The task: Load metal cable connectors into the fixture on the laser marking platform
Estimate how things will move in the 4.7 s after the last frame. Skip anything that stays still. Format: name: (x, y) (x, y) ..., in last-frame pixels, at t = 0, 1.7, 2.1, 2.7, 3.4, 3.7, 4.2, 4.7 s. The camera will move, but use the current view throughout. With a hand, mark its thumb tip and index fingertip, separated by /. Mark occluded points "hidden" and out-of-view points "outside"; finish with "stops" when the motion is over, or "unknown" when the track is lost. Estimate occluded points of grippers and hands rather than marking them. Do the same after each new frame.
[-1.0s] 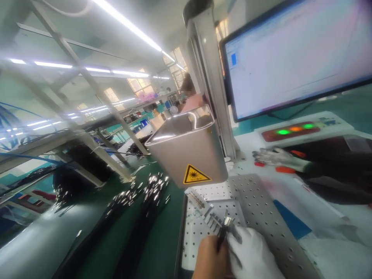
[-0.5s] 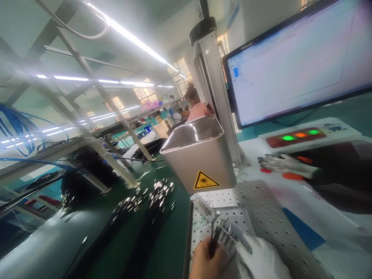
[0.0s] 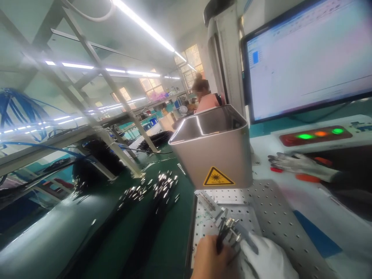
bunch of black cables with metal connectors: (224, 235) (231, 235) (227, 233) (232, 236) (229, 234) (237, 247) (233, 241) (217, 239)
left hand: (225, 251)/(221, 257) (227, 244)/(228, 251) (226, 242)/(228, 246) (225, 247)/(227, 254) (225, 245)/(225, 247) (225, 260)/(228, 257) (229, 255)/(230, 253) (225, 238)/(221, 243)

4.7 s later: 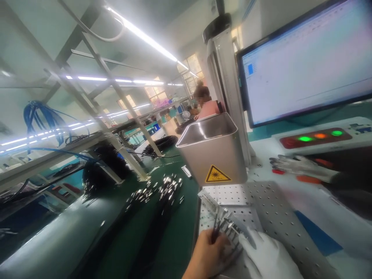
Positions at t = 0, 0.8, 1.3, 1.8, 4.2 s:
bunch of black cables with metal connectors: (221, 236) (229, 230) (229, 229) (231, 232) (225, 230)
left hand: (228, 235)/(225, 241) (230, 242)/(228, 246) (230, 243)/(227, 244) unknown

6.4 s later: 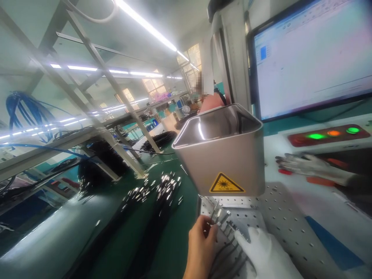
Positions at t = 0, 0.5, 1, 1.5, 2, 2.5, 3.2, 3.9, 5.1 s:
bunch of black cables with metal connectors: (224, 246) (228, 247) (228, 246) (230, 245) (230, 246) (223, 238) (228, 244) (228, 240) (223, 244)
left hand: (214, 225)/(213, 229) (220, 236)/(216, 246) (220, 238)/(218, 246) (223, 236)/(219, 245) (221, 233)/(224, 244) (214, 225)/(216, 222) (223, 247)/(219, 242) (215, 231)/(220, 237) (205, 202)/(210, 200)

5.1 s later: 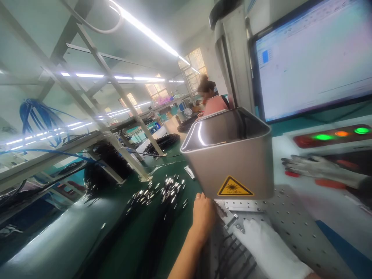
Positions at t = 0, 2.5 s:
bunch of black cables with metal connectors: (230, 250) (247, 264)
hinged metal fixture clamp bar: (217, 208) (252, 239)
left hand: (211, 206)/(215, 204) (248, 263)/(248, 261)
right hand: (252, 233)/(235, 228) (274, 258)/(256, 247)

